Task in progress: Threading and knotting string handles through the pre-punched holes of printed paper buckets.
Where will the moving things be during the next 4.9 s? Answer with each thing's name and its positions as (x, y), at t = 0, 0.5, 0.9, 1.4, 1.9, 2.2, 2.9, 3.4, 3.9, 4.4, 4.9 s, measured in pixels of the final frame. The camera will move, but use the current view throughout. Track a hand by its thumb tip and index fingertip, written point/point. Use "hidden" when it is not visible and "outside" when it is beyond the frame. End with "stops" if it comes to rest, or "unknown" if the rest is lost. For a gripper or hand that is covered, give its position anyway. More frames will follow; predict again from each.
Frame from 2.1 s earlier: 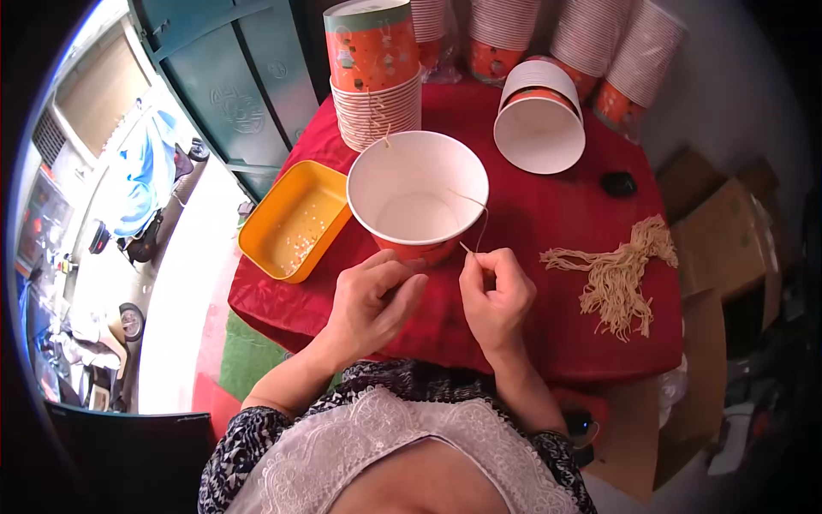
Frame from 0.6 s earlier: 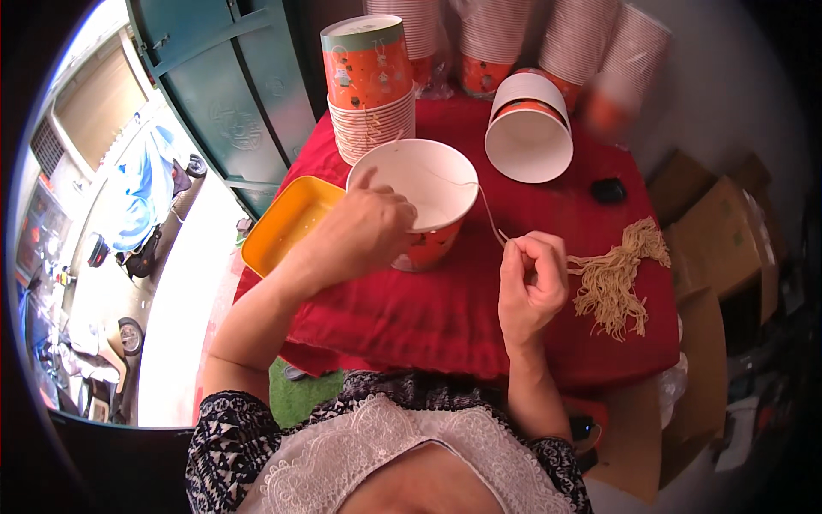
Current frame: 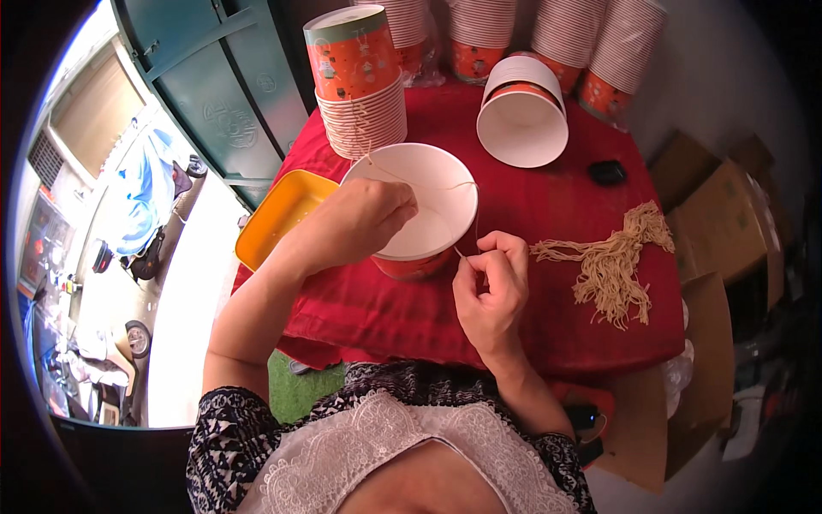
orange printed paper bucket: (417, 212) (417, 212) (407, 200) (406, 199) (424, 153) (439, 161) (428, 174) (423, 178) stops
beige string handle: (471, 184) (469, 182) (467, 184) (467, 182) (486, 164) (486, 184) (435, 204) (446, 230) (424, 232) (421, 273) (423, 277)
left hand: (411, 213)/(402, 214) (427, 222)/(432, 219) (442, 236)/(439, 237) (431, 236)/(426, 236) (425, 217)/(420, 214) (435, 221)/(430, 214) (456, 225)/(449, 230) (453, 230)/(452, 236) (455, 234)/(457, 235) stops
right hand: (468, 265)/(475, 268) (462, 261)/(469, 264) (454, 252)/(460, 251) (475, 251)/(473, 205) (472, 218)/(472, 217) (469, 215)/(473, 217) (473, 234)/(465, 225) (493, 219)/(479, 207) (438, 276)/(420, 264) (474, 225)/(471, 217) (464, 231)/(464, 226)

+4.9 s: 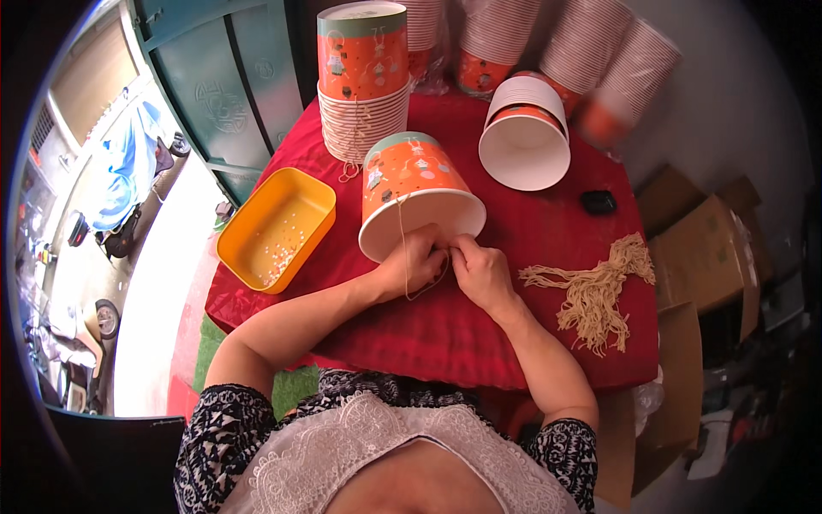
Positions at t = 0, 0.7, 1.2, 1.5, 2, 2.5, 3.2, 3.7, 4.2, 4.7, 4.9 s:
beige string handle: (408, 292) (424, 281) (419, 282) (426, 279) (424, 285) (417, 289) (414, 291) (418, 285) (418, 278) stops
left hand: (441, 254)/(441, 252) (444, 248)/(442, 250) (440, 256)/(439, 254) (441, 254)/(444, 246) (434, 252)/(437, 237) (438, 255)/(435, 245) (431, 257)/(430, 249) (430, 248)/(424, 242) (447, 247)/(438, 255) stops
right hand: (455, 249)/(455, 244) (455, 255)/(458, 255) (464, 246)/(463, 239) (458, 246)/(456, 239) (459, 247)/(453, 228) (461, 247)/(451, 235) (454, 262)/(457, 257) (456, 263)/(453, 257) (456, 264)/(455, 259) (454, 266)/(462, 265) (440, 282)/(445, 274)

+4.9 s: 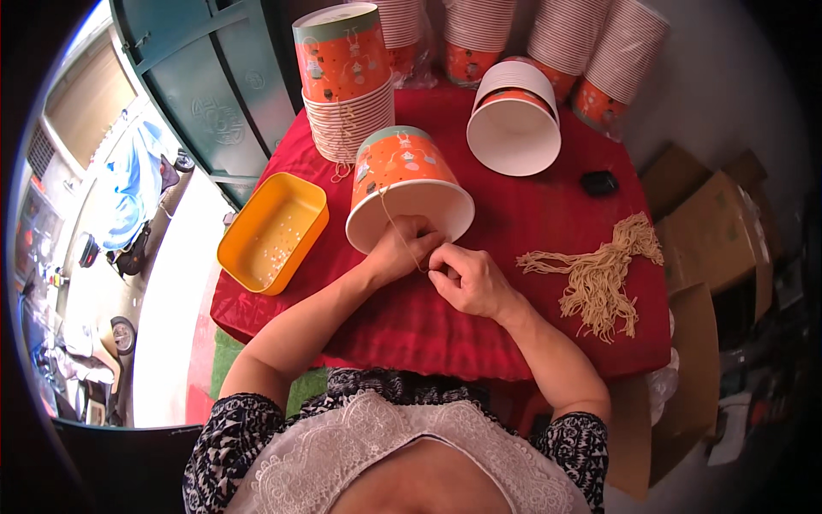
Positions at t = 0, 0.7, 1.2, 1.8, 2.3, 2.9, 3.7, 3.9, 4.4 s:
beige string handle: (419, 266) (437, 239) (429, 239) (429, 243) (426, 272) (420, 284) (420, 283) (422, 283) (429, 287)
left hand: (441, 236)/(437, 244) (447, 235)/(440, 244) (444, 233)/(438, 242) (434, 257)/(442, 246) (434, 245)/(430, 247) (449, 252)/(449, 249) (445, 237)/(441, 244) (441, 236)/(442, 243) (434, 251)/(434, 245)
right hand: (435, 274)/(439, 265) (459, 261)/(458, 252) (453, 260)/(451, 252) (451, 255)/(457, 252) (464, 276)/(457, 266) (456, 248)/(459, 234) (448, 250)/(450, 243) stops

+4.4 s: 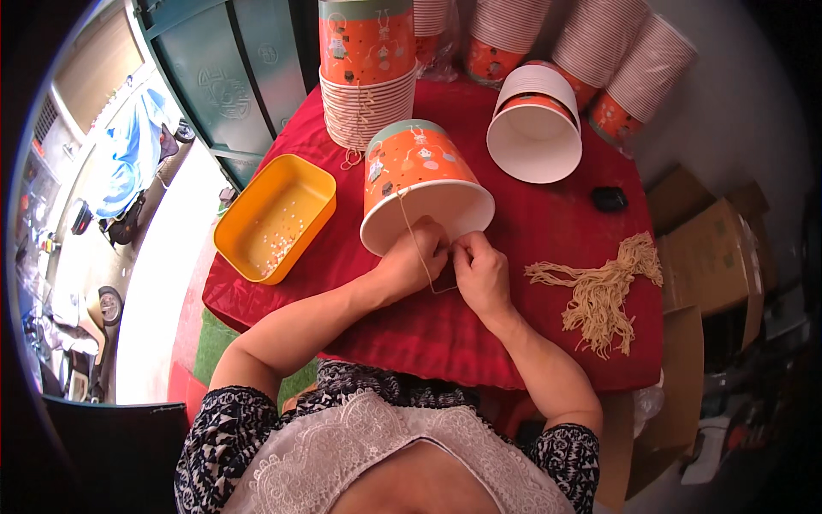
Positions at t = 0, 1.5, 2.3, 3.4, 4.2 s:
orange printed paper bucket: (424, 184) (424, 183) (420, 184) (432, 187) (441, 249)
beige string handle: (433, 288) (429, 287) (433, 287) (439, 293) (450, 337)
left hand: (441, 251)/(441, 245) (435, 251)/(438, 248) (436, 249)/(438, 247) (440, 266)/(441, 264) (352, 287)/(355, 284)
right hand: (457, 246)/(461, 243) (453, 249)/(451, 248) (458, 256)/(459, 253) (475, 222)/(478, 234) (518, 220)/(536, 247)

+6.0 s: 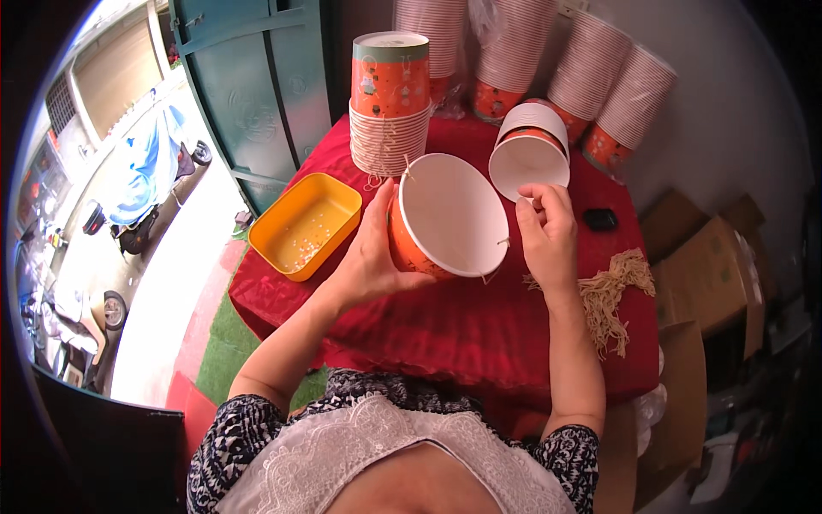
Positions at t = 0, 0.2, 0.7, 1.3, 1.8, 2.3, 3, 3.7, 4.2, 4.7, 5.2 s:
orange printed paper bucket: (446, 218) (453, 227) (444, 204) (466, 190) (463, 182) (434, 180) (417, 199) (278, 118) (331, 25) (386, 40) (393, 58)
beige string handle: (462, 263) (468, 256) (489, 212) (526, 217) (491, 232) (455, 248) (453, 303) (282, 190) (338, 83) (389, 95) (389, 113)
left hand: (430, 280)/(392, 180) (432, 281)/(419, 186) (435, 263)/(432, 173) (405, 165)/(413, 181) (430, 153)/(426, 163) (382, 149)/(397, 154) (331, 166)/(370, 170) (235, 101)/(216, 80) (328, 5)/outside (396, 24)/outside (421, 42)/outside
right hand: (529, 196)/(523, 197) (494, 212)/(482, 222) (477, 220)/(479, 232) (503, 224)/(496, 238) (481, 234)/(486, 249) (458, 259)/(471, 267) (485, 209)/(499, 208) (505, 234)/(499, 220) (498, 251)/(492, 247) (486, 258)/(482, 254) (484, 260)/(480, 257)

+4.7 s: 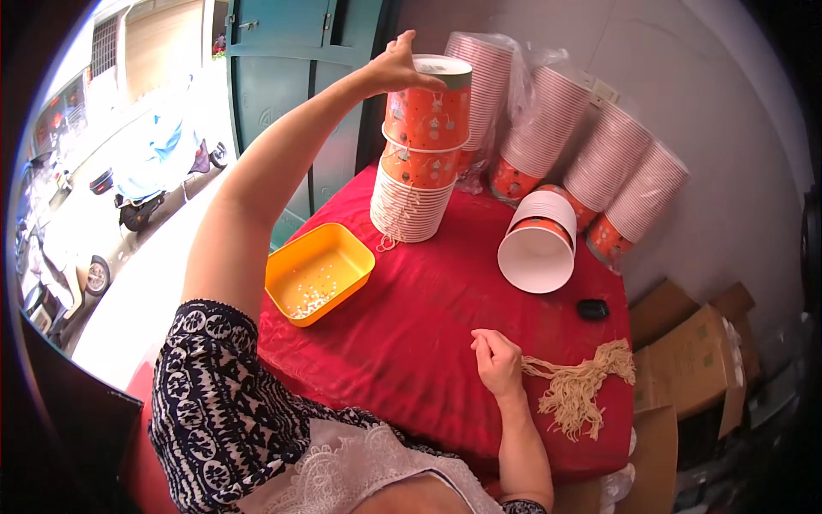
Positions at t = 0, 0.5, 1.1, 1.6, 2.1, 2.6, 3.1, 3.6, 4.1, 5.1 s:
orange printed paper bucket: (428, 105) (431, 125) (427, 137) stops
beige string handle: (419, 161) (415, 179) (411, 187) (409, 193) (410, 195) hidden hidden hidden hidden hidden
orange printed paper bucket: (536, 256) (536, 256) (536, 256) (536, 256) (536, 256) (536, 256) (538, 263) (518, 289) (490, 297) (489, 294)
left hand: (442, 92)/(406, 33) (461, 115)/(420, 55) (453, 125)/(418, 64) (453, 131)/(417, 76) (451, 134)/(415, 82) (493, 214)/(488, 203) (505, 262)/(494, 257) (480, 326)/(485, 248) (460, 325)/(447, 259) (449, 306)/(444, 297)
right hand: (480, 337)/(477, 332) (478, 338)/(474, 334) (478, 339)/(474, 336) (477, 341)/(473, 337) (473, 342)/(470, 337) (524, 313)/(529, 308) (558, 285)/(561, 294) (557, 301)/(541, 314) (537, 304)/(541, 299) (487, 309)/(486, 302)

